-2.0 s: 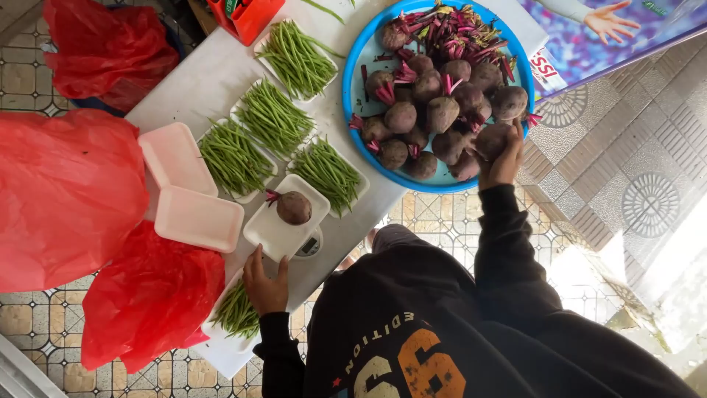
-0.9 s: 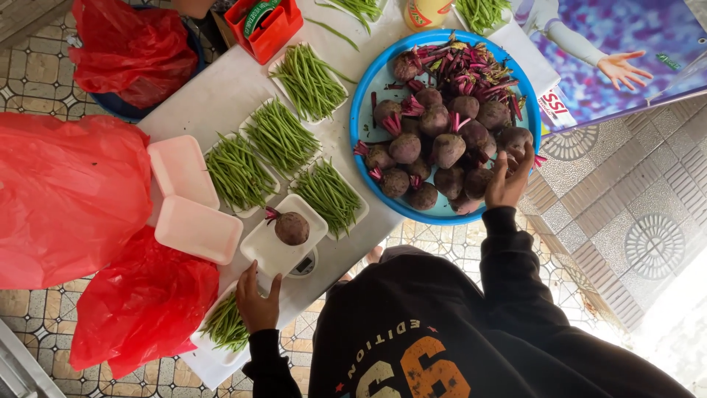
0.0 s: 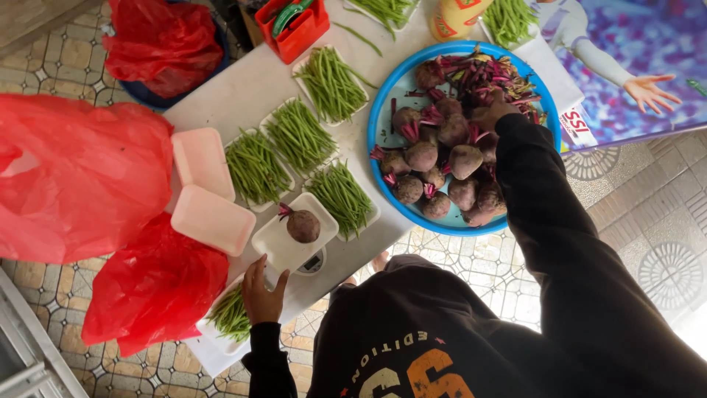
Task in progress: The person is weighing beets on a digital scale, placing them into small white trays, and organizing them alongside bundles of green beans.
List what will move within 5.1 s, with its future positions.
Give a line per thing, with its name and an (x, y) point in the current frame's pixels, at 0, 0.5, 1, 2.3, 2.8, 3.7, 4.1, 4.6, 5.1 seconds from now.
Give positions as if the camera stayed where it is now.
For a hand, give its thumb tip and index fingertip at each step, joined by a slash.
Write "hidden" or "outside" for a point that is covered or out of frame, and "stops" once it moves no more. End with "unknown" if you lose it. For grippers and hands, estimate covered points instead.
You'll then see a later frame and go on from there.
round brown beet with dark stems: (482, 108) (503, 75) (278, 232) (291, 231) stops
left hand: (288, 272)/(266, 256) (288, 272)/(264, 256) (291, 266)/(266, 251) (291, 260)/(263, 249) (275, 259)/(258, 255) (273, 266)/(269, 264) (273, 265)/(263, 263) (251, 280)/(229, 277) (261, 281)/(239, 279)
right hand: (468, 119)/(494, 93) (524, 60)/(532, 47) (279, 254)/(264, 218) (317, 213)/(310, 189) (317, 207)/(316, 188) (304, 216)/(304, 199) (308, 216)/(309, 198) (325, 200)/(325, 185) (334, 194)/(331, 181)

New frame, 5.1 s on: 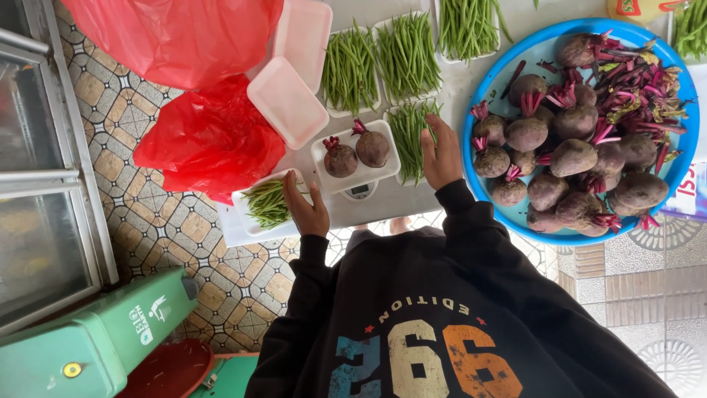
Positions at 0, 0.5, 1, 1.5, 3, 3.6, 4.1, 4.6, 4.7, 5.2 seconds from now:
round beet with short red stems: (340, 161) (340, 161) (340, 161) (340, 161) (340, 161) (337, 158) (338, 161) (339, 161) (340, 160) (323, 163)
round brown beet with dark stems: (372, 148) (372, 148) (372, 148) (372, 148) (372, 148) (370, 146) (588, 158) (473, 161) (408, 156) (369, 155)
left hand: (312, 184)/(293, 172) (318, 198)/(297, 188) (331, 175)/(307, 156) (330, 184)/(308, 149) (319, 173)/(309, 160) (347, 168)/(323, 152) (346, 170)/(322, 154) (347, 170)/(324, 154) (352, 171)/(326, 152) (333, 172)/(312, 151)
right hand: (426, 131)/(427, 117) (410, 134)/(411, 117) (372, 144)/(386, 116) (379, 163)/(407, 139) (465, 128)/(495, 109) (361, 169)/(368, 131) (625, 163)/(598, 144) (458, 168)/(476, 151) (393, 170)/(412, 138) (352, 173)/(355, 146)

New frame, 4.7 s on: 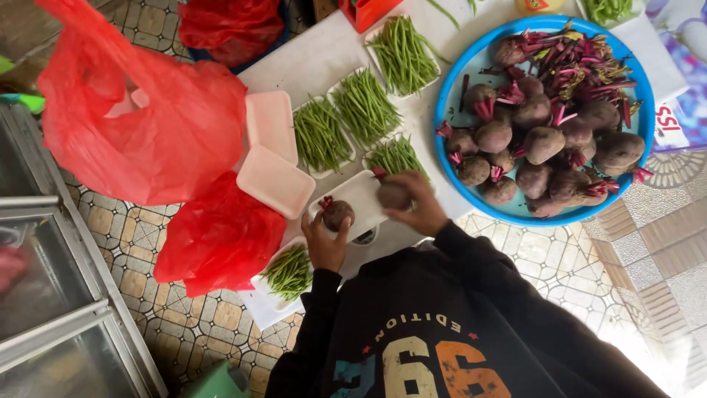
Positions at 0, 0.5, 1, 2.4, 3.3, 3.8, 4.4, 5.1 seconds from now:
round beet with short red stems: (337, 216) (323, 223) (327, 220) (599, 95) (558, 84) stops
round brown beet with dark stems: (394, 195) (360, 204) (356, 210) stops
purple beet with pink stems: (599, 115) (599, 115) (599, 115) hidden (590, 122) (682, 94) (607, 128) (619, 151)
left hand: (351, 222)/(322, 212) (334, 228)/(310, 215) (337, 228)/(312, 208) (346, 218)/(344, 206) (343, 205)/(342, 196) (317, 242)/(321, 236) (306, 246)/(311, 238) (307, 251)/(314, 243)
right hand: (386, 210)/(393, 177) (351, 224)/(346, 200) (354, 232)/(342, 204) (576, 105)/(602, 81) (580, 137)/(608, 112) (691, 97)/(681, 81) (579, 124)/(623, 119) (628, 189)/(630, 189)

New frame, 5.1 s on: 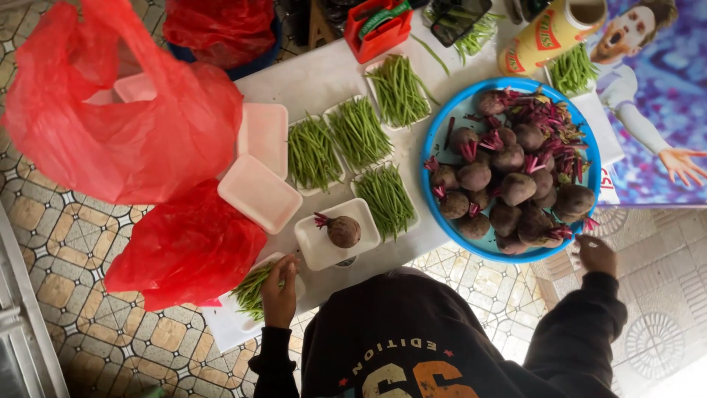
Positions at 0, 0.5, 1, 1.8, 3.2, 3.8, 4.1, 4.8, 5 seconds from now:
round brown beet with dark stems: (344, 231) (344, 231) (344, 231) (344, 231) (321, 236) (321, 245) stops
purple beet with pink stems: (573, 201) (573, 201) (573, 201) (621, 232) (357, 222) (353, 222) stops
left hand: (290, 265)/(297, 258) (293, 265)/(299, 256) (294, 267)/(300, 257) (300, 261)/(305, 252) (341, 227)/(314, 230) (338, 237)/(310, 240) (333, 229)/(306, 233) (338, 243)/(303, 234) (338, 244)/(303, 234)
right hand: (579, 232)/(581, 233) (548, 237)/(570, 232) (555, 239)/(584, 217) (642, 231)/(619, 240) (350, 240)/(364, 205) (347, 241)/(358, 204) (345, 241)/(354, 203) (346, 236)/(354, 202) (346, 235)/(355, 202)

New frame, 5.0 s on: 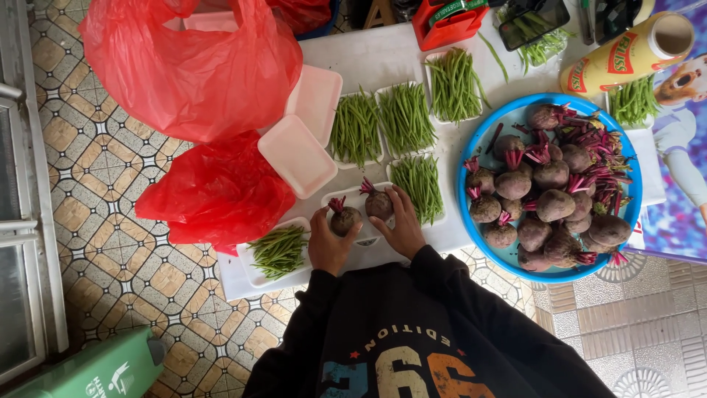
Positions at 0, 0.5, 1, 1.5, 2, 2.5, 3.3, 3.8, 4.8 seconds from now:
left hand: (361, 225)/(328, 209) (362, 231)/(327, 206) (364, 231)/(333, 211) (362, 233)/(331, 209) (361, 233)/(331, 212) (363, 233)/(327, 206) (365, 233)/(305, 204) (368, 239)/(298, 210) (366, 237)/(300, 210)
right hand: (371, 218)/(387, 188) (378, 213)/(389, 187) (377, 211)/(388, 187) (384, 210)/(389, 189) (382, 208)/(391, 184) (384, 211)/(396, 184) (394, 213)/(408, 186) (394, 216)/(409, 188) (392, 218)/(405, 191)

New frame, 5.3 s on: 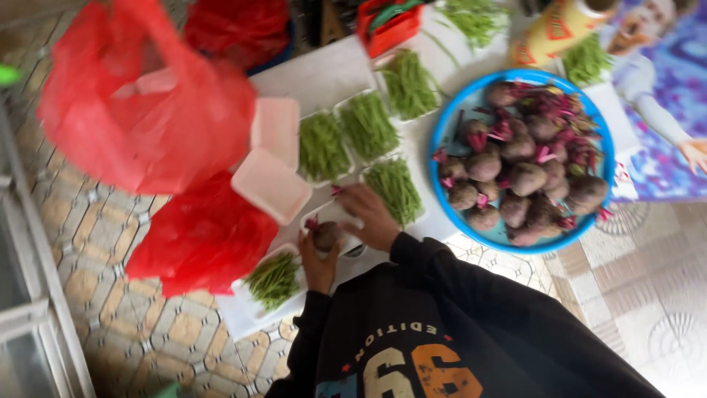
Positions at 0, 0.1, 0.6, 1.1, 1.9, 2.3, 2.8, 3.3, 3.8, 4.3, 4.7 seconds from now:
round brown beet with dark stems: (326, 235) (325, 238) (326, 239) (325, 242) (559, 190) stops
large oval beet: (587, 193) (587, 193) (587, 193) (587, 193) (587, 193) (587, 193) (586, 192) (640, 192) (551, 181) (325, 242) (328, 234)
left hand: (342, 242)/(311, 226) (341, 245)/(311, 226) (338, 252)/(312, 232) (337, 255)/(313, 234) (341, 255)/(316, 233) (341, 255)/(316, 233) (340, 256)/(315, 234) (340, 256)/(316, 234) (343, 254)/(317, 234) (331, 253)/(315, 232) (344, 248)/(308, 225)
right hand: (336, 228)/(339, 198) (326, 242)/(324, 212) (328, 256)/(328, 220) (327, 257)/(324, 220) (541, 200)/(574, 176) (601, 198)/(605, 185) (593, 184)/(620, 189) (631, 182)/(668, 183) (577, 173)/(556, 176) (320, 249)/(314, 237) (330, 232)/(328, 217)

